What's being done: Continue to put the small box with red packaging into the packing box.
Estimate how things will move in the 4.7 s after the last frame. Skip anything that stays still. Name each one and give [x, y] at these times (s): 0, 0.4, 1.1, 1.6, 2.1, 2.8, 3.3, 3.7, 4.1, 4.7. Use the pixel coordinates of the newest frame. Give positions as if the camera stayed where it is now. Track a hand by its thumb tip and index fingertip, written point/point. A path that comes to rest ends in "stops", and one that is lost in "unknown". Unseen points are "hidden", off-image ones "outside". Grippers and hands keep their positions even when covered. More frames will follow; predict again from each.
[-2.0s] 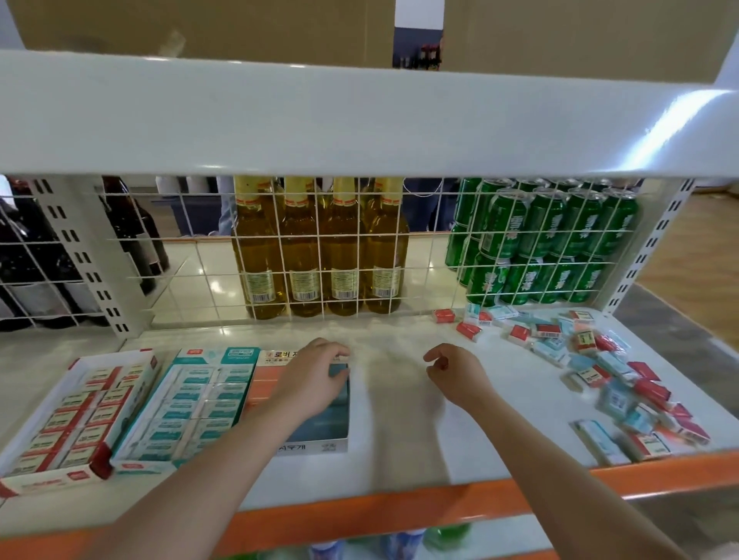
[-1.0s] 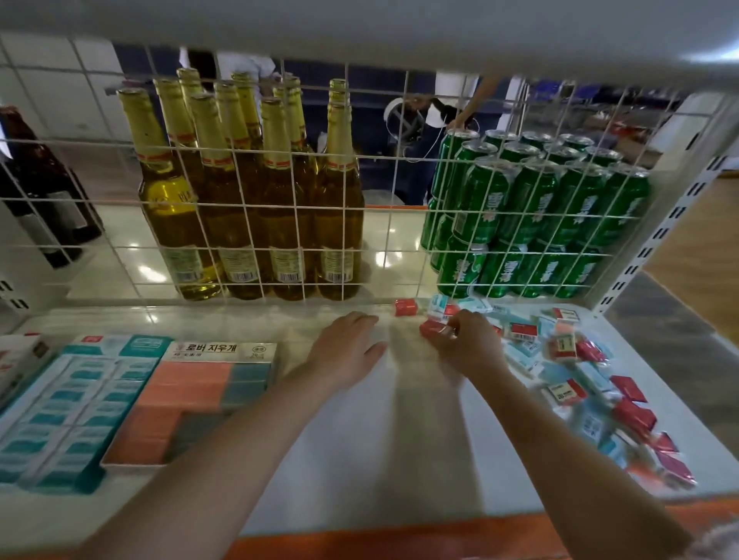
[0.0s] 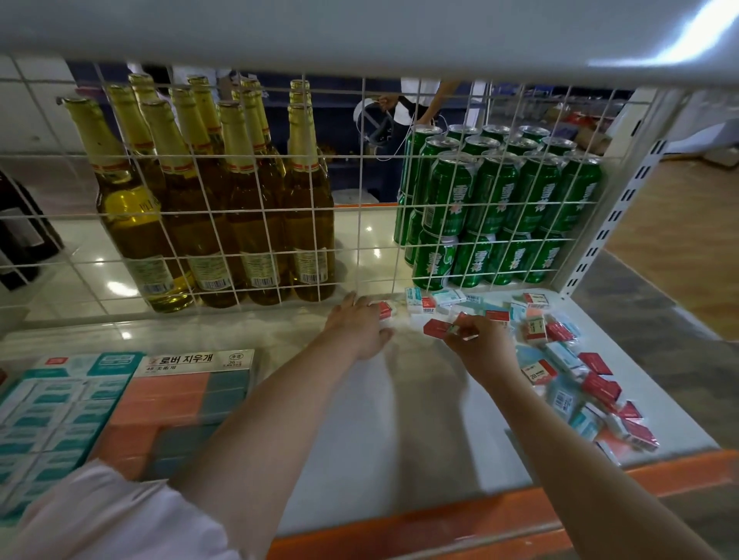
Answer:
small red-and-white eraser box: [440, 329] [430, 340] [421, 378] [406, 394] [405, 395] [401, 405] [382, 398] [386, 405] [378, 401] [358, 383]
small red-and-white eraser box: [385, 309] [384, 349] [359, 378] [353, 398] [353, 415] [334, 407] [335, 390] [325, 395] [316, 398] [304, 388]
left hand: [392, 326]/[383, 301] [392, 347]/[379, 342] [374, 384]/[358, 361] [362, 399]/[351, 386] [356, 420]/[352, 394] [334, 408]/[345, 389] [322, 385]/[328, 370] [306, 394]/[315, 379] [296, 391]/[307, 377] [284, 380]/[295, 367]
right hand: [449, 333]/[452, 327] [436, 342]/[441, 334] [414, 371]/[430, 376] [418, 391]/[416, 384] [420, 394]/[422, 384] [420, 405]/[412, 387] [407, 402]/[398, 382] [415, 396]/[402, 382] [387, 396]/[372, 384] [379, 379]/[372, 366]

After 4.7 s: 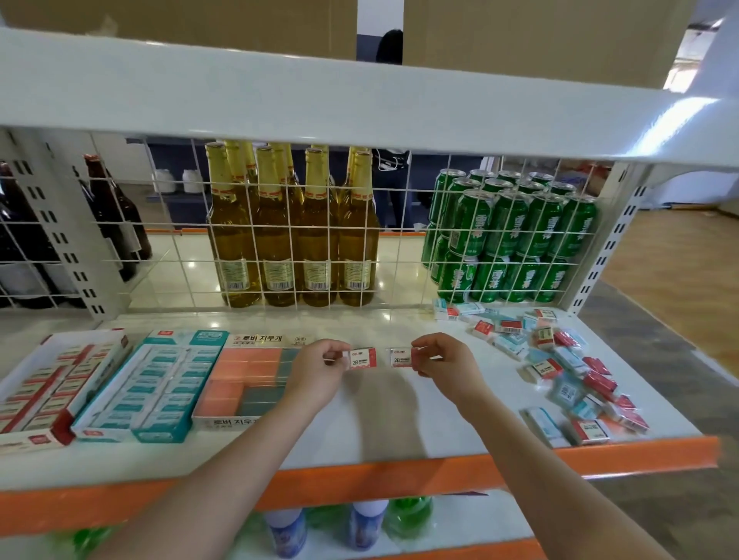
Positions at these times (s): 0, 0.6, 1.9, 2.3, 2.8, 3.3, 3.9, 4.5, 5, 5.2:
small red-and-white eraser box: [402, 357] [320, 338] [86, 350] [89, 351] [110, 356] stops
small red-and-white eraser box: [360, 358] [276, 341] [58, 352] [61, 353] [69, 354] [77, 355] stops
left hand: [343, 354]/[351, 346] [260, 334]/[269, 322] [46, 340]/[69, 334] [51, 345]/[64, 333] [89, 337]/[106, 328] [228, 342]/[243, 330] [398, 362]/[409, 358] [448, 363]/[453, 357] [484, 349]/[479, 318] [490, 348]/[488, 320]
right hand: [416, 358]/[412, 347] [334, 340]/[334, 329] [100, 338]/[102, 338] [100, 353]/[107, 345] [151, 337]/[158, 331] [294, 354]/[290, 347] [464, 373]/[452, 364] [539, 364]/[542, 357] [539, 357]/[537, 346] [541, 350]/[538, 341]

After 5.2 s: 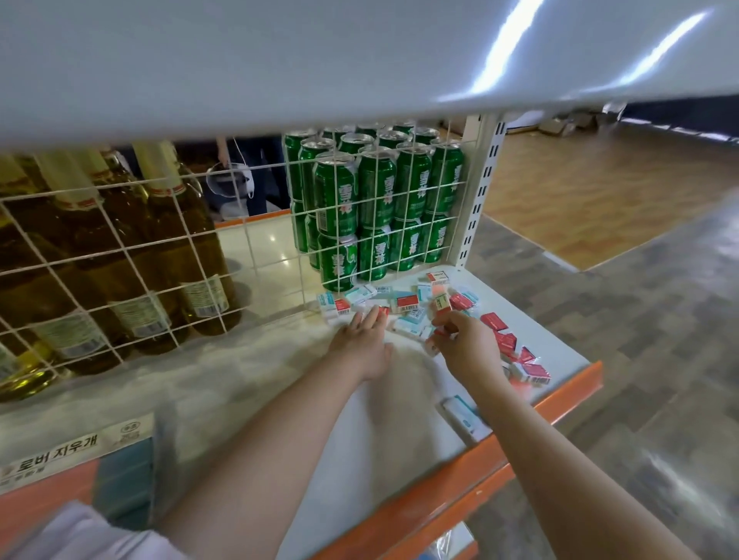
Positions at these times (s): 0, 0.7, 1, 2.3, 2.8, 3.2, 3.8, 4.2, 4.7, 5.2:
small red-and-white eraser box: [436, 341] [431, 344] [427, 352] [381, 399] [349, 410] [293, 436] [146, 453] outside outside outside
small red-and-white eraser box: [382, 313] [363, 366] [358, 369] [315, 421] [293, 416] [238, 433] [73, 480] outside outside outside
left hand: [391, 339]/[382, 305] [376, 364]/[357, 365] [361, 366]/[349, 356] [305, 423]/[323, 400] [280, 423]/[276, 409] [197, 447]/[211, 425] [16, 482]/[33, 458] outside outside outside
right hand: [442, 329]/[437, 317] [439, 342]/[436, 331] [435, 349]/[434, 338] [400, 396]/[385, 386] [373, 408]/[356, 395] [321, 428]/[298, 419] [176, 452]/[161, 427] outside outside outside

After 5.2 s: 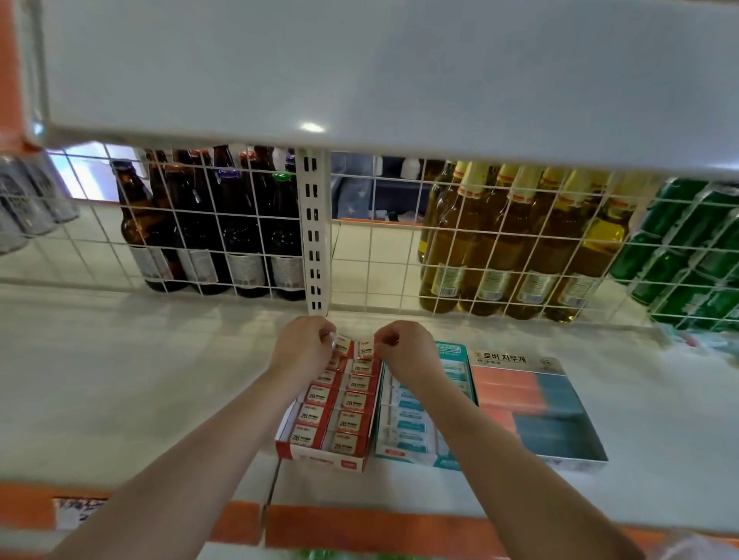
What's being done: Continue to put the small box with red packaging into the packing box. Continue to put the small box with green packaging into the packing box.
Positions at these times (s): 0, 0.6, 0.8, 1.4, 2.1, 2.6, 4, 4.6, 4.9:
small green-and-white eraser box: outside outside outside outside outside outside outside outside [726, 404]
left hand: [325, 328]/[332, 323] [345, 346]/[356, 338] [350, 353]/[356, 347] [426, 343]/[429, 332] [701, 424]/[692, 413] outside outside outside outside/[726, 394]
right hand: [380, 338]/[373, 345] [375, 344]/[375, 352] [372, 347]/[371, 350] [491, 365]/[479, 352] outside outside outside outside outside

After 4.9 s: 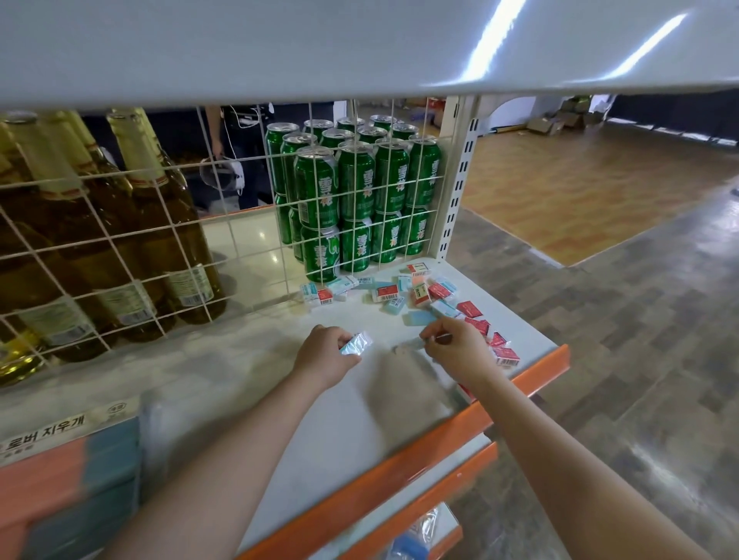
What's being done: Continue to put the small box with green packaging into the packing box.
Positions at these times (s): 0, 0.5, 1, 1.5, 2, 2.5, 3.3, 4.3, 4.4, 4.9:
small green-and-white eraser box: [356, 344] [365, 365] [363, 367] [346, 344] [345, 352] [327, 367] [35, 455] outside outside outside
small green-and-white eraser box: [410, 345] [421, 353] [424, 361] [418, 361] [400, 354] [383, 364] [88, 455] outside outside outside
left hand: [356, 354]/[351, 336] [365, 370]/[359, 361] [355, 376]/[365, 345] [346, 343]/[343, 336] [323, 356]/[330, 344] [302, 371]/[310, 359] outside outside outside outside
right hand: [429, 341]/[419, 335] [436, 358]/[430, 335] [438, 361]/[429, 345] [431, 363]/[423, 346] [421, 358]/[410, 340] [409, 362]/[393, 347] [164, 426]/[153, 401] outside outside outside

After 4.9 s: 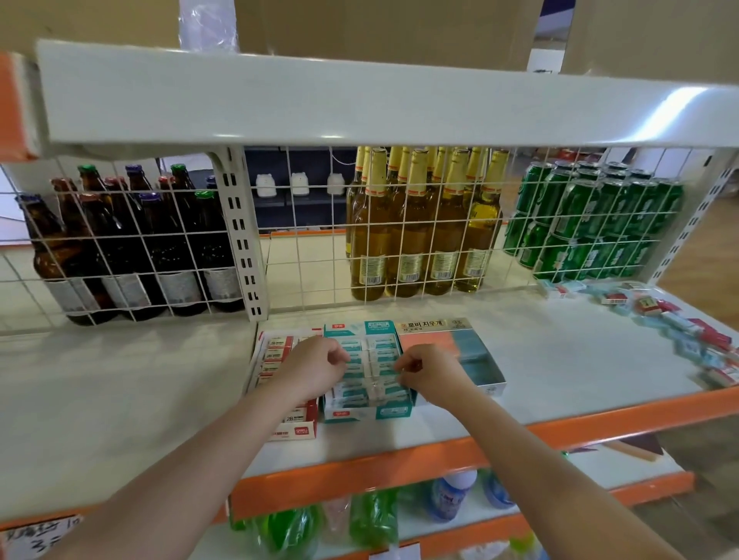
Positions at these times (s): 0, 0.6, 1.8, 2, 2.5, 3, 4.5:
small red-and-white eraser box: [613, 299] [613, 299] [613, 299] [613, 299] [613, 299] [616, 297] [583, 304]
left hand: [345, 358]/[352, 354] [368, 404]/[366, 385] [554, 349]/[550, 348] [579, 343]/[575, 344] [623, 316]/[605, 295] [632, 312]/[615, 288] [582, 299]/[584, 293]
right hand: [399, 372]/[394, 364] [392, 398]/[385, 380] [607, 351]/[588, 342] [647, 343]/[626, 335] [678, 316]/[656, 305] [651, 301]/[649, 295] [649, 300]/[635, 292]

